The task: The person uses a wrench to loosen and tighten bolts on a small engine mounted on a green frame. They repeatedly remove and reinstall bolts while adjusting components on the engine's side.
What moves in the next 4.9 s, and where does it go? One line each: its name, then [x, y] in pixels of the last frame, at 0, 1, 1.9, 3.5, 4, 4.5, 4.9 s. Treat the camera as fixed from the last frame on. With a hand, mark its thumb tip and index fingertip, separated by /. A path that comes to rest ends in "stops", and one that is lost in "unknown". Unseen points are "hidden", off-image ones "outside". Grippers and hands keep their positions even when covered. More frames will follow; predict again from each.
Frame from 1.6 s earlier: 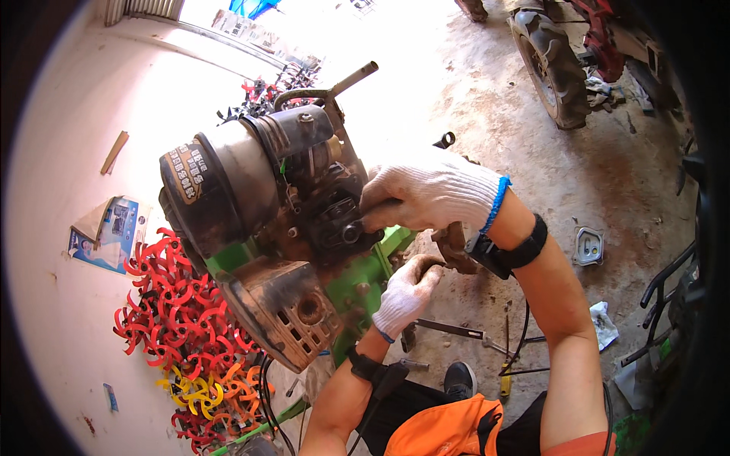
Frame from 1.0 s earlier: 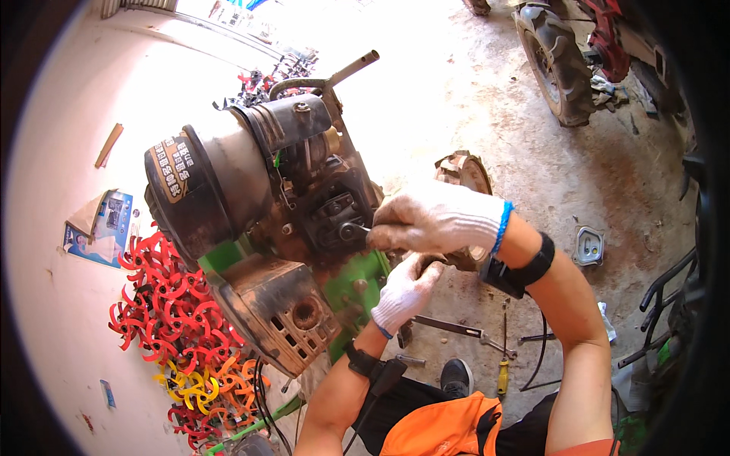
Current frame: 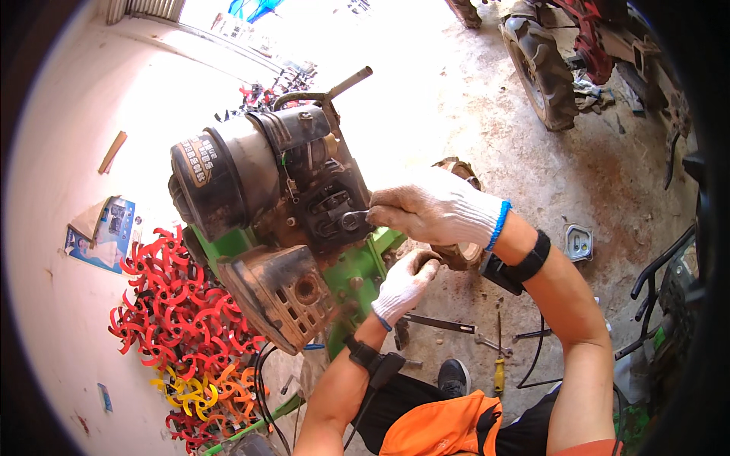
L-shaped metal socket wrench: [411, 210] [385, 181] [388, 257] [395, 244] [371, 288] [411, 195] [392, 181]
right hand: [377, 219]/[383, 215] [365, 219]/[362, 205] [369, 253]/[371, 240] [376, 243]/[374, 230] [368, 280]/[357, 270] [379, 212]/[378, 200] [369, 213]/[366, 200]

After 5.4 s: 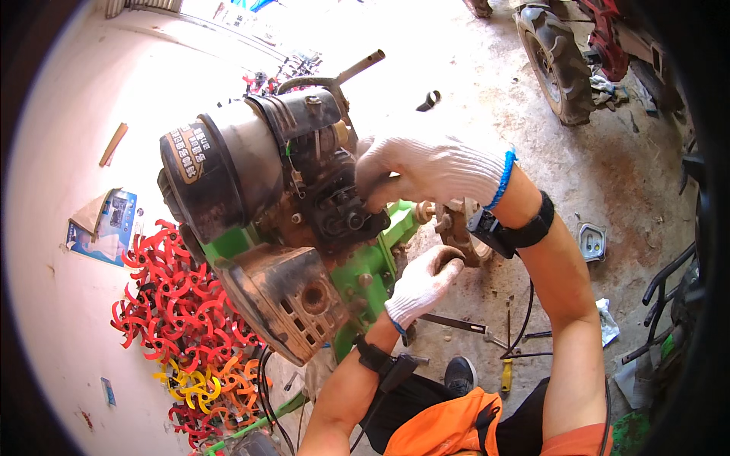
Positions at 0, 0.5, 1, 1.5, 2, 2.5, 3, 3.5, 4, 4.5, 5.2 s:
L-shaped metal socket wrench: [395, 165] [405, 242] [403, 286] [430, 191] [407, 176] [414, 227] [388, 286] [425, 198] [413, 192] [417, 228] [426, 247]
left hand: [458, 264]/[459, 258] [465, 265]/[462, 256] [469, 274]/[465, 261] [461, 271]/[460, 261] [458, 271]/[459, 259] [460, 272]/[461, 263] [462, 273]/[464, 268] [465, 274]/[465, 266] [462, 276]/[463, 268] [465, 275]/[465, 267] [477, 281]/[474, 269]
right hand: [371, 207]/[360, 191] [382, 239]/[386, 226] [384, 275]/[381, 261] [398, 208]/[389, 199] [386, 208]/[378, 194] [385, 237]/[385, 223] [373, 265]/[373, 256] [387, 208]/[385, 199] [375, 217]/[383, 205] [375, 229]/[400, 226] [378, 239]/[376, 232]

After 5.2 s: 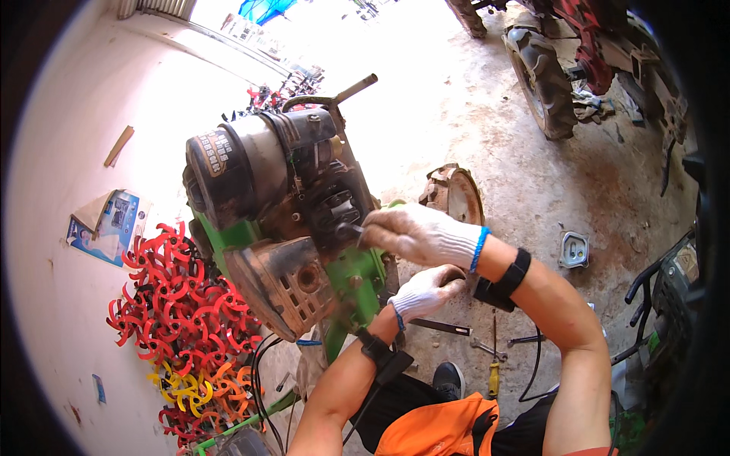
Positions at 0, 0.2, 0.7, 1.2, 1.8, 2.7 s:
L-shaped metal socket wrench: [408, 247] [413, 208] [402, 202] [387, 185] [398, 202] [399, 258]
left hand: [461, 284]/[459, 275] [458, 285]/[458, 277] [454, 289]/[456, 279] [452, 289]/[453, 281] [462, 287]/[461, 279] [482, 306]/[481, 288]
right hand: [366, 238]/[365, 235] [374, 216]/[384, 212] [363, 221]/[379, 215] [359, 219]/[360, 203] [356, 222]/[366, 202] [379, 237]/[374, 244]

